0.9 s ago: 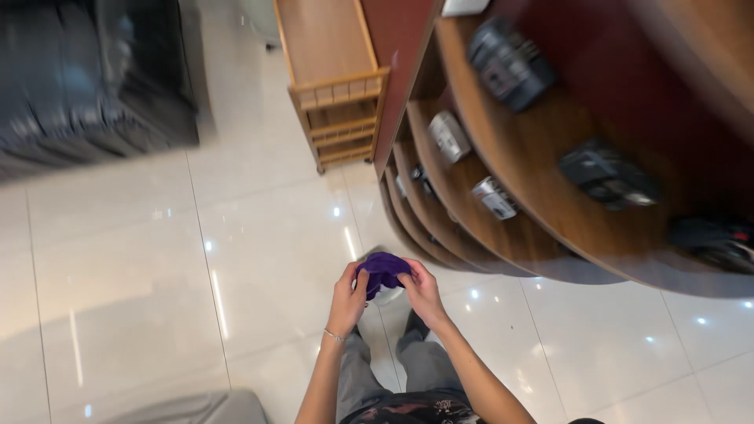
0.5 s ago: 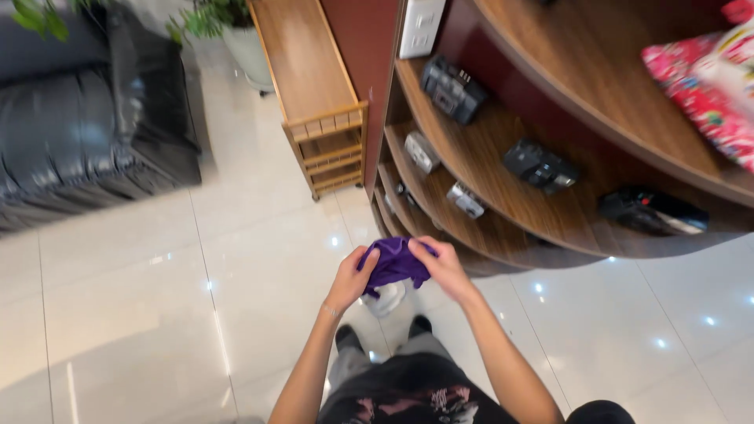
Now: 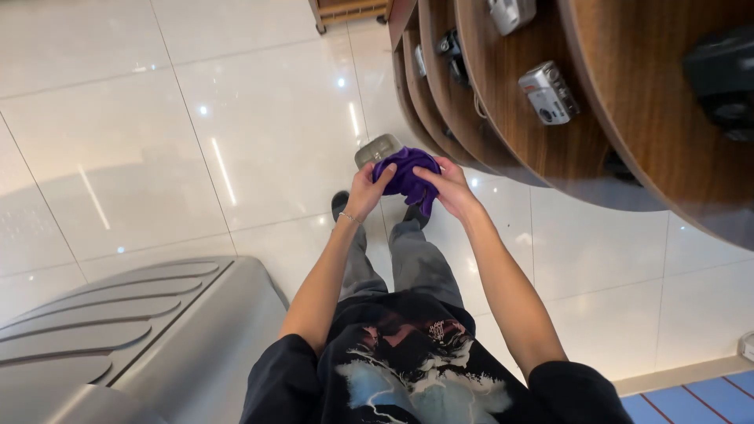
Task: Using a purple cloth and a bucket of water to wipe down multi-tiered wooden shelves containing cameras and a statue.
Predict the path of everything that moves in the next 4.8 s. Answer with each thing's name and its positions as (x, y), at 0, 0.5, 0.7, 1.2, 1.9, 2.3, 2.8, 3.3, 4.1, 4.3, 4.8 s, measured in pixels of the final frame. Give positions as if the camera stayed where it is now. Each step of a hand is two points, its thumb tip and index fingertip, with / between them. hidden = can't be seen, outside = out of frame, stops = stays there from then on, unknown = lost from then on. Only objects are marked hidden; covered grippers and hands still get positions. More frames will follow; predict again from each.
purple cloth: (408, 175) (401, 180) (386, 172) (373, 154) (371, 135) (375, 125) (386, 132) (391, 118) (437, 150) (438, 188) (509, 247)
left hand: (391, 169)/(392, 175) (368, 160)/(373, 160) (378, 158)/(371, 151) (313, 133)/(306, 112) (275, 105)/(284, 123) (287, 116)/(281, 92) (272, 99)/(279, 100) (304, 102)/(287, 62) (426, 181)/(439, 156) (434, 185)/(444, 166) (519, 224)/(538, 188)
right hand: (418, 169)/(421, 159) (448, 160)/(417, 166) (426, 165)/(401, 178) (433, 155)/(435, 130) (453, 116)/(447, 120) (472, 108)/(468, 107) (484, 94)/(464, 98) (485, 98)/(471, 91) (446, 156)/(436, 144) (460, 172)/(452, 161) (530, 228)/(519, 207)

